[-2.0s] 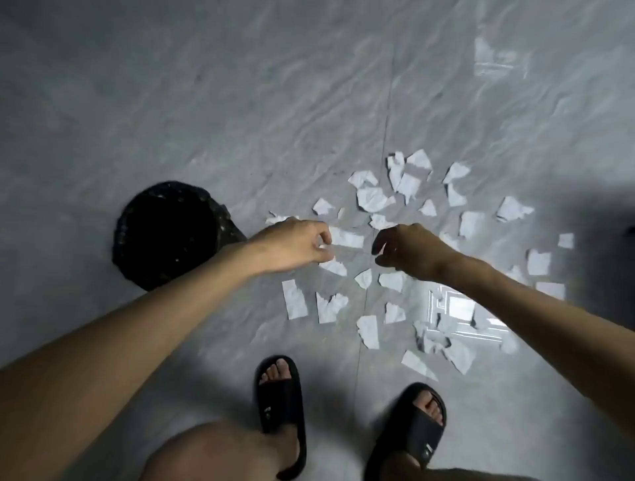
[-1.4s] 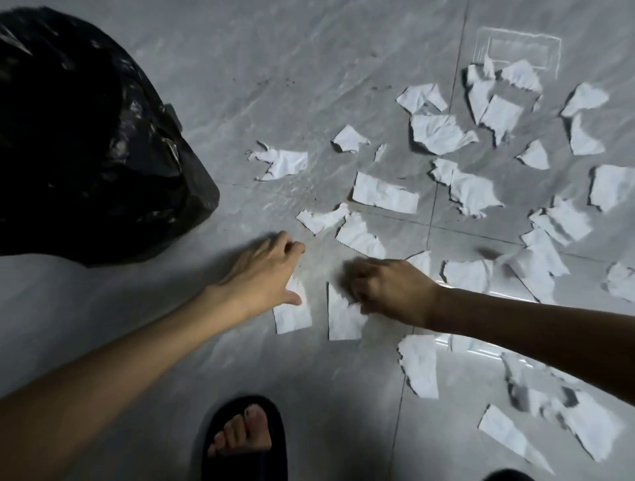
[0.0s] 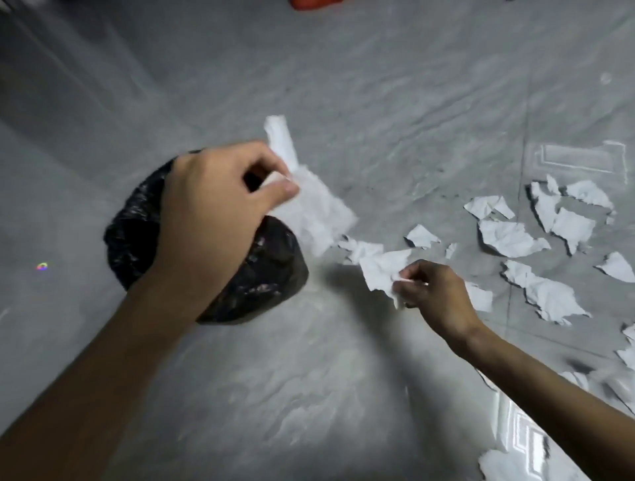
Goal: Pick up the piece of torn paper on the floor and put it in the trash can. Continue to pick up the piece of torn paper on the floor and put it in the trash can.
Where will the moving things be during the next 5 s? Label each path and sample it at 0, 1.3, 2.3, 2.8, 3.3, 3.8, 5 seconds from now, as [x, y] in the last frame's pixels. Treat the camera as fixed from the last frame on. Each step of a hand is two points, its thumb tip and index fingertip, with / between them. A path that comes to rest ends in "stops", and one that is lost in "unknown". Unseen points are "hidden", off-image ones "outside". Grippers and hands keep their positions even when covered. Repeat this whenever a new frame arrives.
bunch of white paper scraps: [357, 249] [376, 255] [421, 246] [448, 257] [338, 186] [195, 265] hidden
bunch of white paper scraps: [479, 297] [442, 284] [544, 298] [532, 311] [395, 224] [185, 198] hidden
bunch of white paper scraps: [497, 369] [497, 369] [497, 369] [497, 369] [497, 369] hidden [500, 385]
bunch of white paper scraps: [557, 389] [557, 389] [557, 389] [557, 389] [557, 389] hidden [574, 419]
left hand: [300, 183]/[286, 177] [388, 269]/[387, 242] [428, 244]/[429, 241] [451, 257]/[451, 259] [337, 143]/[332, 146] [179, 240]/[167, 220] [505, 399]/[507, 384]
right hand: [399, 289]/[404, 289] [457, 304]/[452, 284] [547, 284]/[552, 276] [532, 293]/[538, 287] [392, 202]/[392, 195] [201, 187]/[191, 175] [576, 419]/[601, 429]

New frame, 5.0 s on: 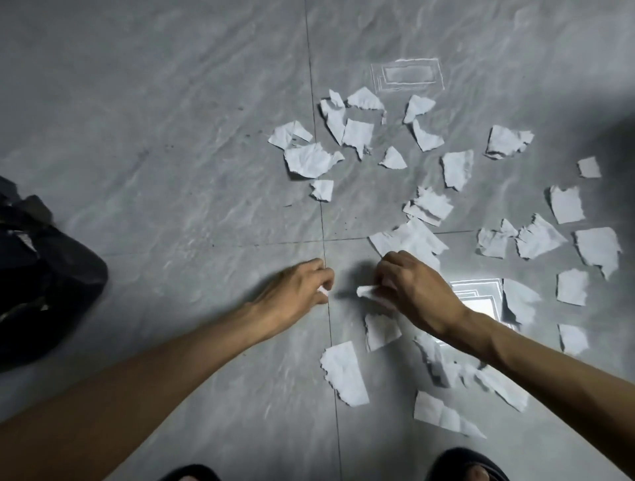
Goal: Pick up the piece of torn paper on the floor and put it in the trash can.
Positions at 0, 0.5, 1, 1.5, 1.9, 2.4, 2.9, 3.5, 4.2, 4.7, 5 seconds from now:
bunch of white paper scraps: [323, 291] [346, 380] [312, 268] outside outside hidden hidden hidden hidden hidden hidden
bunch of white paper scraps: [372, 293] [383, 306] [351, 273] [98, 175] outside hidden hidden hidden hidden hidden hidden
bunch of white paper scraps: [407, 241] [407, 241] [407, 241] [407, 241] [407, 241] [407, 241] [407, 241] [421, 244] [365, 258] [361, 264] [365, 220]
bunch of white paper scraps: [439, 360] [439, 360] [439, 360] hidden hidden hidden [435, 357] [408, 351] [411, 412] [452, 318] [392, 274]
left hand: [327, 301]/[326, 288] [338, 362]/[364, 356] [312, 277]/[303, 271] outside outside [74, 155]/[72, 111] [369, 288]/[388, 266] [412, 252]/[406, 248] [357, 260]/[364, 252] [363, 262]/[360, 264] [363, 232]/[369, 229]
right hand: [363, 294]/[386, 292] [390, 308]/[394, 304] [353, 277]/[355, 276] [82, 170]/[65, 169] outside [193, 174]/[169, 177] [440, 356]/[427, 334] [440, 347]/[432, 337] [428, 412]/[435, 416] [473, 328]/[475, 330] [403, 278]/[407, 277]

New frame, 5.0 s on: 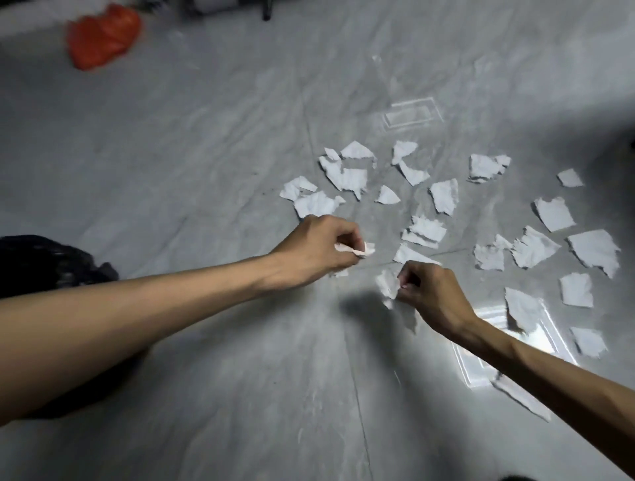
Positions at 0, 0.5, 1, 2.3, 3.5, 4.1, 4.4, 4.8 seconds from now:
trash can with black liner: [60, 317] [60, 317] [60, 317] [60, 317] [60, 317] [60, 317] [105, 314] [173, 244]
bunch of white paper scraps: [355, 249] outside outside hidden hidden hidden hidden hidden
bunch of white paper scraps: [395, 295] [131, 242] [4, 349] hidden hidden hidden hidden hidden
bunch of white paper scraps: [317, 204] hidden hidden [323, 213] [147, 191] outside hidden hidden
bunch of white paper scraps: [387, 195] hidden hidden [377, 199] [227, 190] [11, 315] hidden hidden
left hand: [355, 259]/[359, 255] [9, 244]/outside outside [317, 215]/[314, 213] [138, 195]/[131, 197] outside outside [80, 242]/[85, 238]
right hand: [403, 296]/[404, 295] [109, 238]/[113, 227] outside [378, 197]/[382, 199] [217, 198]/[223, 204] outside [49, 280]/[71, 276] [160, 207]/[162, 217]

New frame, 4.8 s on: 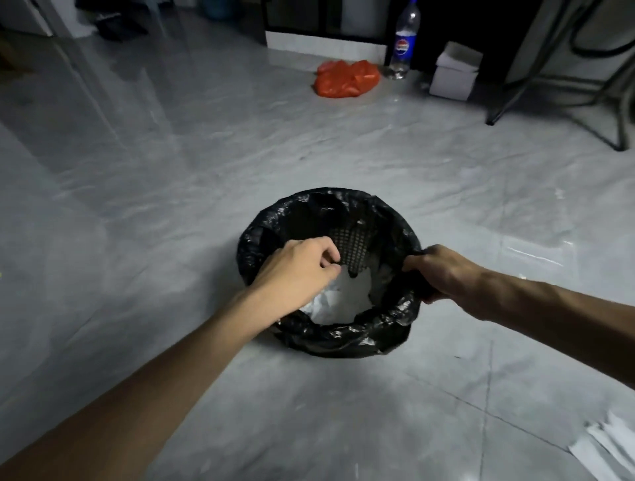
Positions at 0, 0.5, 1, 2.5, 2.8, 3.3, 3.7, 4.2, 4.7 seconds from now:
trash can with black liner: [330, 272] [415, 299] [395, 288] stops
bunch of white paper scraps: outside outside hidden outside outside outside [476, 297] hidden hidden
left hand: [336, 264]/[340, 262] [494, 303]/[493, 299] outside outside outside outside [463, 273]/[479, 267] [632, 310]/outside [621, 459]/[624, 438]
right hand: [403, 268]/[405, 281] [547, 321]/[534, 342] outside outside outside outside [551, 261]/[549, 256] outside outside

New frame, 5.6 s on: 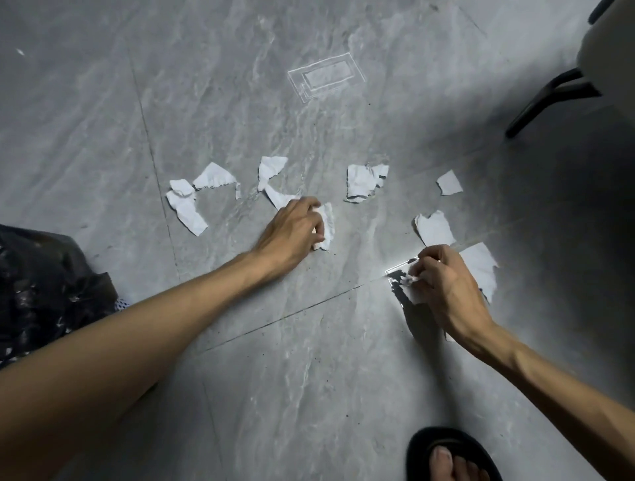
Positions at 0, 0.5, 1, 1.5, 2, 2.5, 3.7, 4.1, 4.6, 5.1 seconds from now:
bunch of white paper scraps: [323, 226] [325, 237] [293, 227] [85, 225] outside hidden hidden hidden hidden hidden
bunch of white paper scraps: [410, 288] [441, 330] [373, 269] [192, 255] outside hidden hidden hidden hidden hidden
crumpled white paper: [365, 181] [365, 181] [365, 181] [365, 181] [365, 181] [365, 181] [375, 181] [347, 171] [11, 189] outside
bunch of white paper scraps: [480, 268] [480, 268] [480, 268] hidden hidden hidden [434, 201] [384, 205] [147, 224] outside
left hand: [316, 237]/[315, 237] [320, 223]/[321, 209] [287, 214]/[283, 218] [52, 200]/[44, 202] outside [240, 228]/[248, 216] [378, 185]/[369, 190] [345, 174]/[340, 182] [31, 200]/[1, 201] outside
right hand: [414, 286]/[414, 281] [447, 335]/[439, 331] [381, 263]/[378, 264] [172, 250]/[177, 248] outside [326, 251]/[317, 249] [442, 198]/[441, 196] [388, 202]/[389, 201] [157, 215]/[152, 219] outside

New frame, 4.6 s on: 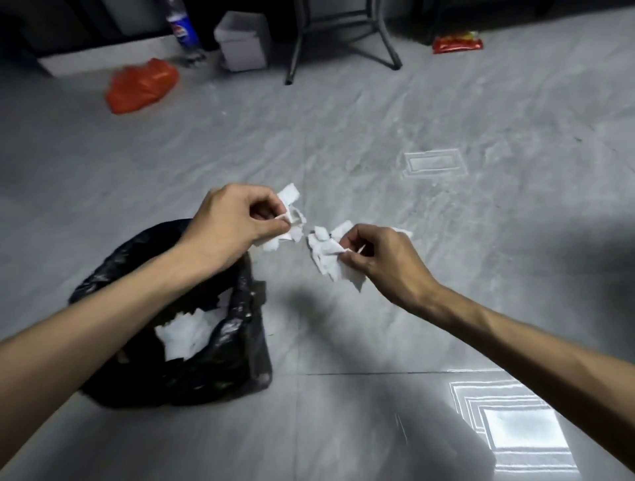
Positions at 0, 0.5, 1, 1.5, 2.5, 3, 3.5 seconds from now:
crumpled white paper: [286, 218] [165, 337] hidden hidden hidden hidden hidden
bunch of white paper scraps: [337, 261] [138, 286] hidden hidden hidden hidden hidden
torn white paper: [320, 247] [320, 247] [320, 247] [327, 265] [307, 213] [182, 287] hidden
bunch of white paper scraps: [395, 240] [395, 240] [395, 240] [389, 242] [341, 237] [226, 212] hidden
left hand: [290, 227]/[283, 225] [161, 305]/[163, 297] [284, 217]/[287, 213] [337, 250]/[327, 226] [305, 194]/[303, 193] [178, 289]/[177, 283] [162, 274]/[163, 261]
right hand: [345, 256]/[343, 258] [190, 269]/[191, 249] [365, 239]/[371, 228] [392, 250]/[392, 245] [348, 241]/[351, 245] [222, 209]/[224, 212] [180, 237]/[171, 243]

